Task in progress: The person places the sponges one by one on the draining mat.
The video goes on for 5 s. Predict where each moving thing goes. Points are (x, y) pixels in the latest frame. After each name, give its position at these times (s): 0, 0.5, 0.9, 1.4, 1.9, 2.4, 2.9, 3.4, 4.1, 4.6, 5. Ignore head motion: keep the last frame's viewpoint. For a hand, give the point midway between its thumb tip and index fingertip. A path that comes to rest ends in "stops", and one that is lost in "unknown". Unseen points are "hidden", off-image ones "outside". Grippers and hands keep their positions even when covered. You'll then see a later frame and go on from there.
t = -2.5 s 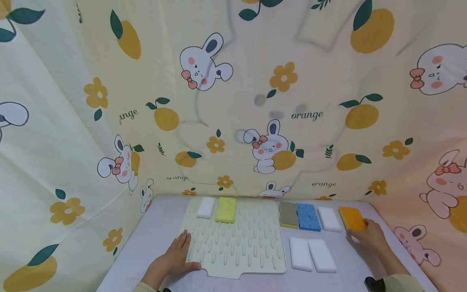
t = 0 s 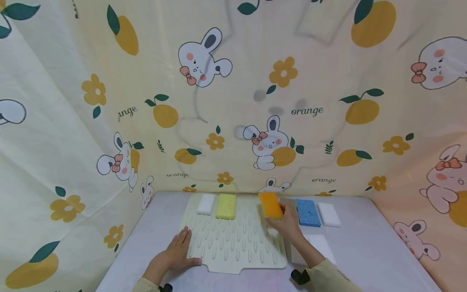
orange sponge: (270, 204) (258, 205) (253, 204) (250, 204) stops
right hand: (278, 211) (264, 211) (258, 210) (255, 210) (253, 210) (252, 211) (253, 212) (256, 212) (268, 214) (282, 214) (297, 214)

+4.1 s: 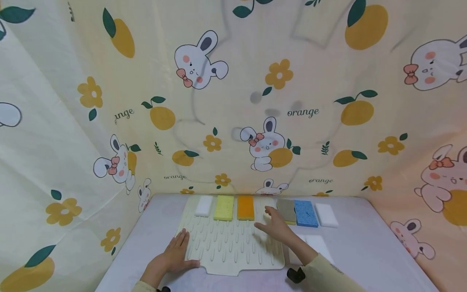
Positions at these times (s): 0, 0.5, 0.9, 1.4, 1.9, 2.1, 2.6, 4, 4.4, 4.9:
right hand: (265, 215) (279, 214) (295, 214) (316, 214) (325, 214) (327, 214) (329, 214) (328, 214) (329, 213) (324, 209)

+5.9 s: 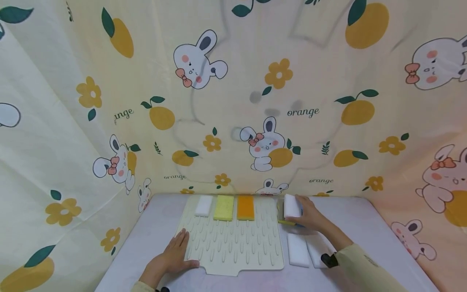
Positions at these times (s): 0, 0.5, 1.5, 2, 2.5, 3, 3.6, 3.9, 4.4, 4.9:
white sponge: (293, 206) (278, 206) (265, 206) stops
right hand: (294, 207) (280, 205) (268, 205) (265, 205) (265, 206) (265, 205) (278, 213) (288, 221) (307, 233) (318, 247)

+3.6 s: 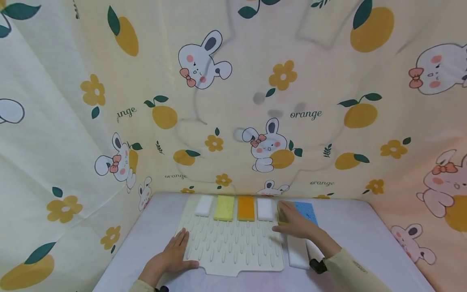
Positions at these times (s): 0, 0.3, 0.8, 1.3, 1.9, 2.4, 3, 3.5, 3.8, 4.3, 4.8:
white sponge: (320, 256) (320, 256) (320, 256) (318, 253) (319, 253) (319, 251) (311, 241) (289, 236) (275, 233) (253, 231) (236, 232)
right hand: (279, 214) (289, 222) (307, 235) (318, 249) (323, 252) (324, 251) (316, 241) (295, 237) (281, 234) (258, 232) (242, 233)

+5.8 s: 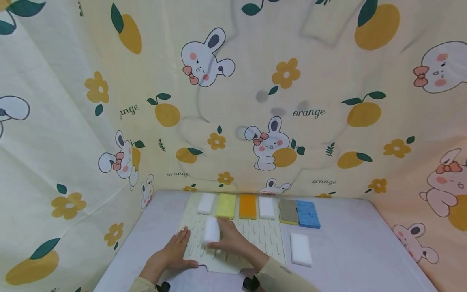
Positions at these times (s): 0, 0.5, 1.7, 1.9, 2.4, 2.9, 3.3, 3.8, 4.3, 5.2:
white sponge: (212, 230) (202, 232) (201, 236) stops
right hand: (217, 230) (208, 233) (212, 232) (217, 232) (235, 234) (253, 232) (265, 230) (284, 233) (297, 240) (306, 250)

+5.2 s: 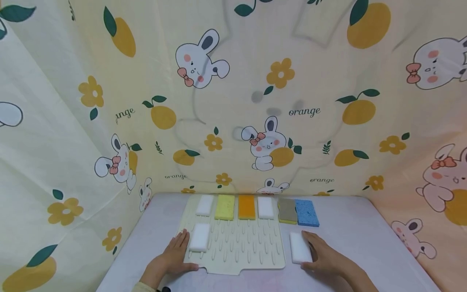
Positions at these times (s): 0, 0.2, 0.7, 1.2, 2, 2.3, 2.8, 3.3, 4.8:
white sponge: (300, 247) (300, 247) (296, 240) (284, 237) (265, 235) (260, 235) (250, 237) (239, 238) (222, 238)
right hand: (305, 248) (305, 247) (302, 242) (291, 238) (272, 236) (267, 236) (257, 237) (246, 239) (228, 238)

